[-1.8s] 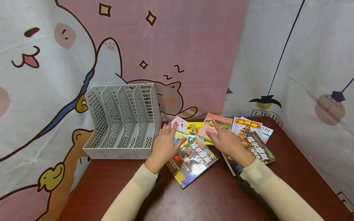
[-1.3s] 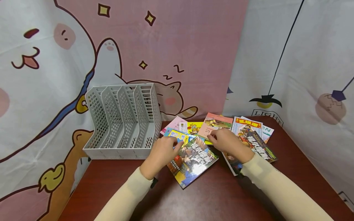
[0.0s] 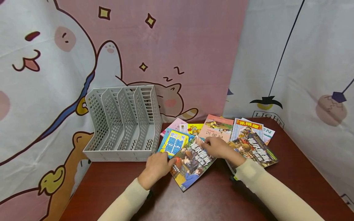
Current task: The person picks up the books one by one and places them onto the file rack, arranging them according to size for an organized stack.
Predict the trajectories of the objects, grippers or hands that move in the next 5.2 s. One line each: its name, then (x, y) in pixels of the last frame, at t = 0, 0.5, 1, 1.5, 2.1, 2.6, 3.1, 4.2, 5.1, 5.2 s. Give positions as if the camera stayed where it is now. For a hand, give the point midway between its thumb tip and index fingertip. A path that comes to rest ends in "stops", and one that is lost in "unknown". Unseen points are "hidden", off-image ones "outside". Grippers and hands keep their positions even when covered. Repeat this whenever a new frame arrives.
detective book with green cover and blue-clad boy: (191, 163) (196, 147) (198, 129) (195, 136) (196, 139) (196, 144) (195, 139) (195, 123) (188, 131) (187, 131)
left hand: (173, 163) (175, 148) (180, 129) (181, 129) (180, 129) (192, 139) (191, 134) (189, 121) (179, 108) (181, 109)
right hand: (205, 147) (213, 133) (220, 122) (212, 125) (213, 121) (208, 122) (210, 123) (209, 118) (200, 124) (198, 124)

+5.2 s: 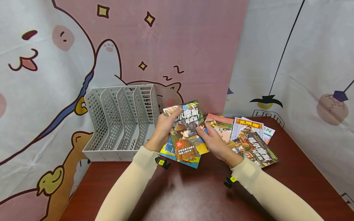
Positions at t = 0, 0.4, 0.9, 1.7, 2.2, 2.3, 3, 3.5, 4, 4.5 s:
detective book with green cover and blue-clad boy: (188, 131) (183, 132) (162, 125) (130, 117) (125, 112) (127, 111) (139, 108) (142, 110) (148, 115) (149, 127)
left hand: (181, 109) (180, 112) (156, 106) (120, 100) (117, 97) (119, 95) (134, 97) (136, 102) (147, 106) (153, 109)
right hand: (199, 124) (194, 129) (183, 140) (155, 137) stops

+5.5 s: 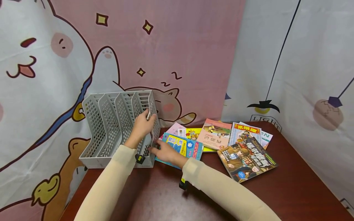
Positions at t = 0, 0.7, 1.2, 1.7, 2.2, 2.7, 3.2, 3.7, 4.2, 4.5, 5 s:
detective book with green cover and blue-clad boy: (148, 132) (145, 124) stops
detective book with dark brown cover: (247, 157) (247, 157) (247, 157) (247, 157) (247, 159) (248, 160) (226, 140) (199, 136) (195, 139) (197, 146) (199, 147)
left hand: (153, 111) (171, 118) (197, 131) (218, 145) (225, 162) (225, 160) (206, 134) (178, 128) (178, 128) (186, 138) (194, 138)
right hand: (153, 144) (174, 148) (206, 141) (235, 139) (265, 147) (268, 148) (244, 131) (216, 124) (211, 124) (208, 126) (207, 127)

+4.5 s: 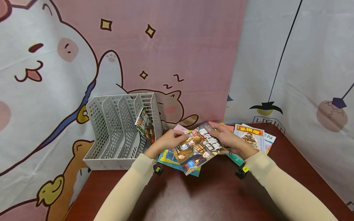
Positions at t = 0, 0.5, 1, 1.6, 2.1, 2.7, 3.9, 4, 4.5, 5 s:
detective book with dark brown cover: (199, 147) (201, 148) (198, 135) (196, 128) (197, 128) (189, 135) (169, 134) (166, 133) (145, 126) (132, 123)
left hand: (188, 140) (196, 140) (192, 128) (188, 124) (189, 126) (179, 114) (162, 117) (157, 116) (134, 110) (121, 109)
right hand: (210, 128) (209, 129) (217, 119) (207, 126) (206, 128) (201, 133) (191, 145) (187, 147) (170, 149) (154, 151)

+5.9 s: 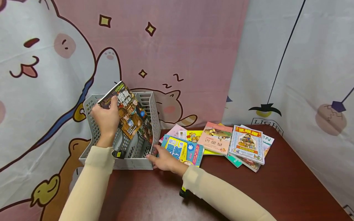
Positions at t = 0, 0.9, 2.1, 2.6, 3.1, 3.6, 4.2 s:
detective book with dark brown cover: (125, 111) (143, 113) (148, 129) (149, 131) (149, 125) stops
left hand: (115, 98) (136, 101) (152, 116) (153, 115) (153, 110) (167, 117) (176, 130)
right hand: (151, 152) (151, 152) (151, 152) (151, 152) (152, 152) (159, 150) (189, 144)

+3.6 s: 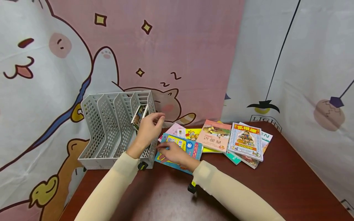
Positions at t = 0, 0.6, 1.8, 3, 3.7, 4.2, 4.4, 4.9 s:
blue and yellow book: (179, 152) (179, 152) (180, 154) (187, 140) (189, 136) (190, 140) (189, 143) (190, 147)
left hand: (166, 116) (175, 129) (171, 143) (168, 129) (173, 130) (176, 127) (178, 127) (183, 127)
right hand: (158, 149) (187, 143) (202, 157) (206, 130) (208, 125) (206, 126) (203, 132) (198, 139)

